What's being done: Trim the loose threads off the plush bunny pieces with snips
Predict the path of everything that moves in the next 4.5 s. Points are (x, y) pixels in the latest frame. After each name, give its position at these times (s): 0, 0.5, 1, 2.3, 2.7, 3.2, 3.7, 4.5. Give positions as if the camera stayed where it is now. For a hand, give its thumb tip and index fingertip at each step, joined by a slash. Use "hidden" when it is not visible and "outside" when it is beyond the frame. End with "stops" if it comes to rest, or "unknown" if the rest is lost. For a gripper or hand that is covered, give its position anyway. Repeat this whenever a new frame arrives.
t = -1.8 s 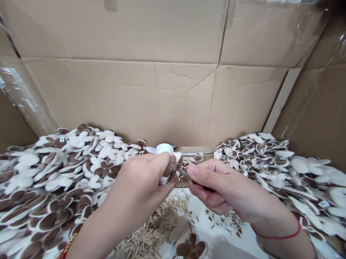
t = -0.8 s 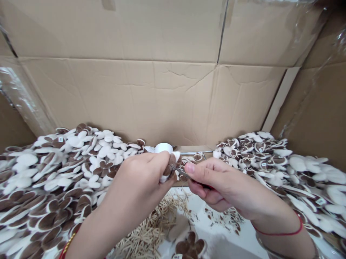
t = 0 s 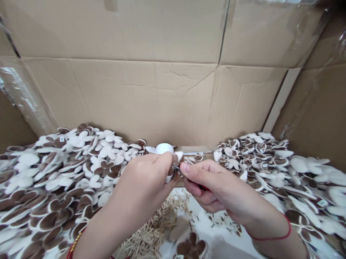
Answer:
brown and white plush bunny piece: (174, 166) (162, 161) (171, 166) (173, 171) (181, 163) (185, 174) (183, 168) (185, 165)
red-handled thread snips: (192, 180) (198, 166) (193, 183) (206, 160) (212, 156) (210, 157) (211, 150) (210, 156)
left hand: (171, 166)/(165, 182) (165, 162)/(156, 176) (169, 167)/(159, 184) (177, 178)/(166, 187) (187, 164)/(187, 172) (185, 168)/(200, 172) (183, 167)/(183, 150) (196, 175)/(190, 148)
right hand: (177, 163)/(202, 194) (189, 157)/(214, 191) (179, 165)/(203, 202) (178, 177)/(185, 173) (185, 162)/(193, 173) (188, 168)/(213, 181) (187, 150)/(196, 161) (183, 164)/(204, 180)

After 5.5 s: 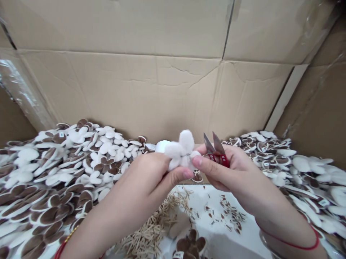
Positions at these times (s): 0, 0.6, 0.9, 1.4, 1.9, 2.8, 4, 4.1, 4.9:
brown and white plush bunny piece: (183, 155) (182, 168) (185, 171) (175, 161) (177, 162) (177, 167) (177, 164) (177, 164) (187, 154)
red-handled thread snips: (218, 153) (228, 159) (219, 164) (200, 178) (197, 177) (200, 180) (214, 155) (214, 156) (222, 151)
left hand: (192, 165)/(178, 176) (197, 174)/(188, 170) (195, 171)/(182, 182) (174, 159)/(163, 178) (170, 161)/(165, 175) (179, 169)/(174, 184) (186, 165)/(176, 175) (187, 166)/(177, 175) (179, 152)/(176, 162)
right hand: (188, 162)/(191, 166) (188, 176)/(190, 173) (186, 178)/(193, 172) (191, 167)/(209, 202) (184, 167)/(204, 201) (182, 165)/(202, 191) (187, 167)/(187, 159) (184, 171)/(183, 160) (189, 168)/(195, 162)

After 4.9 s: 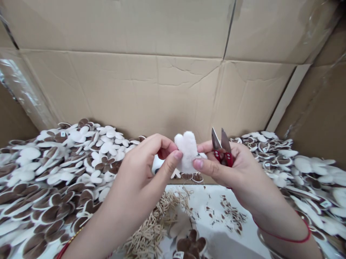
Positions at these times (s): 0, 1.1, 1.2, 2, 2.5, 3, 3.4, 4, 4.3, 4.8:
brown and white plush bunny piece: (188, 154) (185, 153) (186, 151) (205, 154) (192, 159) (204, 168) (186, 177) (181, 182) (182, 186) (186, 187)
red-handled thread snips: (223, 151) (222, 149) (222, 148) (214, 148) (211, 149) (224, 195) (209, 159) (208, 176) (211, 177) (212, 177)
left hand: (179, 152)/(177, 162) (173, 149)/(174, 169) (171, 147)/(176, 162) (178, 155)/(182, 179) (193, 163)/(190, 168) (179, 159)/(190, 166) (170, 157)/(183, 161) (176, 161)/(185, 168) (179, 163)/(188, 172) (179, 163)/(187, 174)
right hand: (189, 168)/(196, 162) (190, 160)/(195, 157) (193, 152)/(197, 156) (200, 151)/(216, 165) (194, 149)/(211, 167) (189, 166)/(211, 177) (200, 139)/(201, 161) (196, 174)/(213, 193) (194, 176)/(210, 193) (195, 176)/(213, 193)

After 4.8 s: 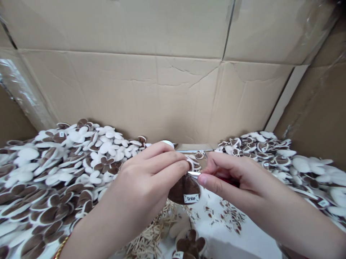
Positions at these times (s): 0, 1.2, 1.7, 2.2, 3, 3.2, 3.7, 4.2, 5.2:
brown and white plush bunny piece: (185, 187) (186, 187) (186, 188) (188, 189) (190, 178) (194, 162) (201, 163) (199, 172) (182, 148)
red-handled thread snips: (211, 177) (212, 178) (213, 178) (211, 182) (219, 172) (216, 153) (216, 150) (217, 157) (220, 159)
left hand: (178, 163)/(186, 174) (180, 164)/(189, 176) (181, 167)/(188, 174) (185, 168)/(187, 183) (176, 159)/(183, 163) (171, 146)/(179, 147) (181, 161)/(198, 157) (173, 160)/(186, 168) (181, 157)/(177, 165)
right hand: (194, 176)/(212, 193) (195, 174)/(209, 191) (195, 176)/(209, 192) (194, 180)/(207, 195) (188, 179)/(191, 178) (193, 163)/(212, 180) (204, 160)/(230, 170) (196, 170)/(209, 180) (212, 144)/(208, 168)

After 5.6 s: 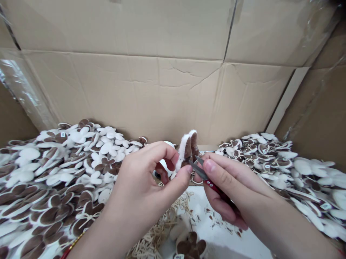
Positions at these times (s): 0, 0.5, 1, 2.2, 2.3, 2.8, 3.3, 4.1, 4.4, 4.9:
brown and white plush bunny piece: (187, 153) (190, 155) (188, 155) (191, 158) (192, 158) (193, 163) (196, 165) (197, 170) (195, 173) (190, 174)
red-handled thread snips: (210, 182) (212, 183) (209, 182) (213, 180) (213, 180) (215, 182) (232, 169) (219, 158) (217, 158) (223, 157)
left hand: (183, 165)/(178, 175) (187, 167)/(178, 178) (189, 169)/(186, 186) (188, 175)/(196, 158) (188, 175)/(196, 159) (193, 176)/(196, 156) (198, 176)/(200, 158) (176, 157)/(186, 163) (179, 158)/(184, 170) (173, 154)/(177, 168)
right hand: (195, 158)/(198, 186) (196, 159)/(203, 186) (196, 162)/(204, 189) (204, 168)/(220, 186) (205, 169)/(219, 186) (203, 168)/(218, 186) (225, 156)/(236, 181) (196, 173)/(214, 185) (194, 172)/(214, 185) (189, 165)/(196, 157)

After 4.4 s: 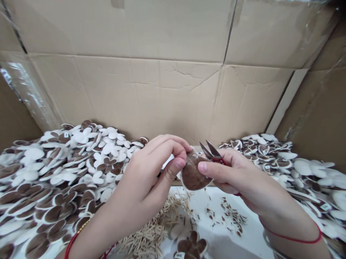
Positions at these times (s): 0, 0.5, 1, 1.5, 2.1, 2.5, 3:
brown and white plush bunny piece: (195, 172) (191, 173) (187, 183) (191, 190) (188, 176) (205, 143) (212, 139)
red-handled thread snips: (216, 158) (223, 157) (210, 182) (208, 182) (213, 164) (217, 146) (228, 172)
left hand: (180, 158)/(185, 169) (174, 154)/(178, 168) (166, 160)/(182, 171) (178, 162)/(187, 177) (166, 152)/(179, 163) (162, 141)/(168, 158) (203, 199)/(203, 177)
right hand: (194, 171)/(213, 184) (189, 164)/(197, 157) (189, 183)/(208, 203) (185, 180)/(198, 199) (200, 161)/(213, 183) (202, 147)/(212, 158) (205, 150)/(212, 156)

